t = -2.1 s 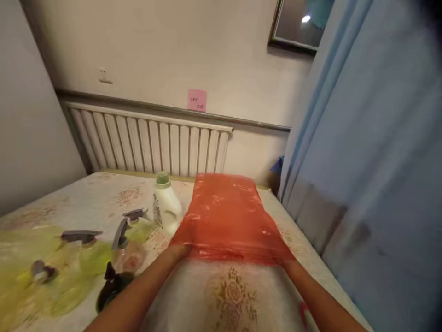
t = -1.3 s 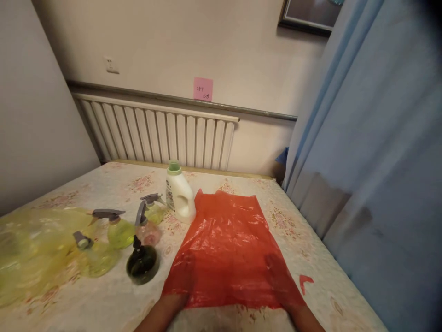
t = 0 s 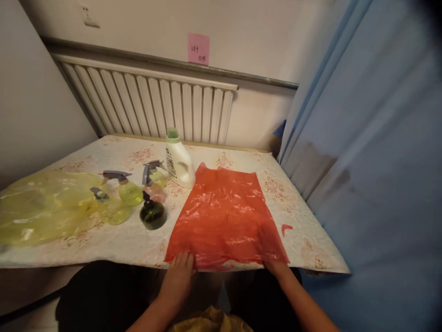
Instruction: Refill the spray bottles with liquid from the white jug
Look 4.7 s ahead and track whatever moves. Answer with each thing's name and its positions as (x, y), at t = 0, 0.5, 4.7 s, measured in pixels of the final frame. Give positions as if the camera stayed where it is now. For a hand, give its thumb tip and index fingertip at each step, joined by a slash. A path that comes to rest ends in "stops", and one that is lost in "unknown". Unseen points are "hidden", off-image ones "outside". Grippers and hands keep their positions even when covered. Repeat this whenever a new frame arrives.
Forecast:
red plastic bag: (225, 216) (229, 217) (217, 211)
left hand: (190, 270)/(195, 257) (198, 224)/(204, 216) (186, 232)/(191, 219)
right hand: (257, 244)/(256, 228) (254, 269)/(246, 251) (254, 196)/(255, 197)

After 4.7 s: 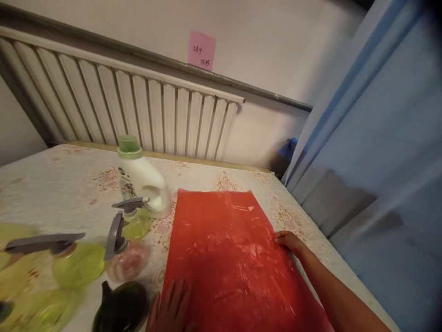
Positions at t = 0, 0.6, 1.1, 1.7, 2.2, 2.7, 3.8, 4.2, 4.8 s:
red plastic bag: (228, 267) (227, 271) (226, 267) (226, 288) (228, 297) (231, 293) (233, 279) stops
dark brown pump bottle: (121, 311) (121, 311) (121, 311) (121, 311) (121, 311) (121, 311) (111, 312) outside outside
left hand: (184, 320)/(191, 289) outside outside outside outside outside (111, 318)/(109, 308) outside outside
right hand: (273, 236)/(273, 237) (317, 300)/(320, 308) (325, 322)/(320, 312) outside outside outside unknown

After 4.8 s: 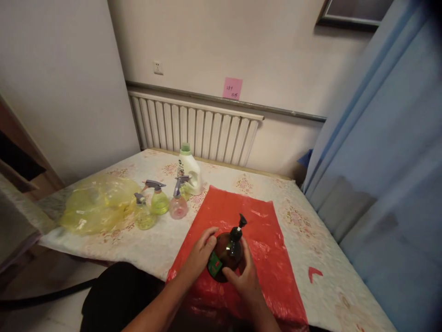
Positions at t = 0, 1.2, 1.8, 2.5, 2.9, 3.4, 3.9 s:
dark brown pump bottle: (227, 255) (230, 259) (229, 263) (217, 256) (207, 241) (202, 227) (203, 231)
left hand: (219, 237)/(222, 231) (216, 244)/(231, 252) (215, 250)/(232, 258) (202, 242)/(221, 252) (195, 227)/(210, 234) (191, 224)/(193, 225) (186, 228)/(190, 229)
right hand: (224, 267)/(236, 237) (251, 244)/(250, 228) (248, 244)/(249, 227) (224, 240)/(225, 226) (212, 227)/(213, 218) (203, 217)/(203, 212) (216, 211)/(219, 206)

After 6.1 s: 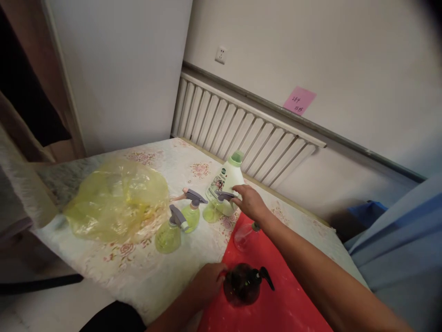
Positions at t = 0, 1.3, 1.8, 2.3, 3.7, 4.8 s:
pale yellow spray bottle: (215, 210) (267, 188) (252, 212) stops
yellow spray bottle with pink trigger: (190, 216) (190, 216) (190, 216) (190, 216) (244, 236) (245, 251)
right hand: (233, 200)/(231, 191) (281, 179)/(282, 180) (259, 201)/(260, 201) (247, 187)/(245, 184) (257, 226)/(258, 224) (258, 247)/(256, 239)

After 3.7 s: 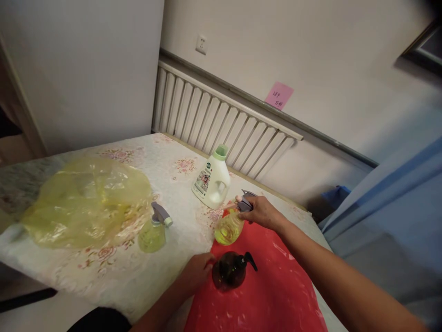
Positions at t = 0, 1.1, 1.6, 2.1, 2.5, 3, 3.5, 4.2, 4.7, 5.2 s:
yellow spray bottle with pink trigger: (229, 227) (231, 241) stops
ribbed yellow-green spray bottle: (153, 235) (153, 235) (153, 235) (153, 236) (224, 250) outside outside outside outside outside
grey spray head with pale green trigger: (161, 214) (161, 214) (161, 214) (168, 209) (285, 228) (315, 326) (272, 326) outside outside outside
right hand: (240, 216)/(242, 214) (242, 236)/(241, 229) (155, 224)/(167, 204) (174, 218)/(165, 217) (287, 247)/(271, 226) outside/(307, 331) outside outside outside outside

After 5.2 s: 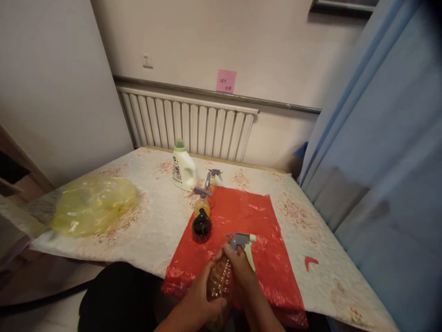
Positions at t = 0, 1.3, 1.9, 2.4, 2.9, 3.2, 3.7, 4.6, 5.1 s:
ribbed yellow-green spray bottle: (219, 281) (219, 280) (221, 282) (222, 281) (224, 269) (221, 266) (215, 259) (207, 258) (207, 253)
grey spray head with pale green trigger: (240, 242) (228, 232) (232, 237) (229, 234) (232, 228) (232, 226) (239, 208) (260, 216) (250, 220)
left hand: (223, 301)/(222, 254) (224, 292)/(223, 260) (225, 295)/(225, 261) (226, 291)/(226, 262) (227, 285)/(228, 255) (222, 285)/(223, 252) (215, 282)/(216, 249) (208, 275)/(209, 244) (209, 266)/(208, 240)
right hand: (226, 245)/(223, 251) (234, 245)/(230, 239) (236, 244)/(230, 235) (232, 244)/(232, 238) (236, 241)/(235, 236) (233, 237)/(234, 233) (239, 219)/(241, 215) (261, 216)/(261, 216) unknown

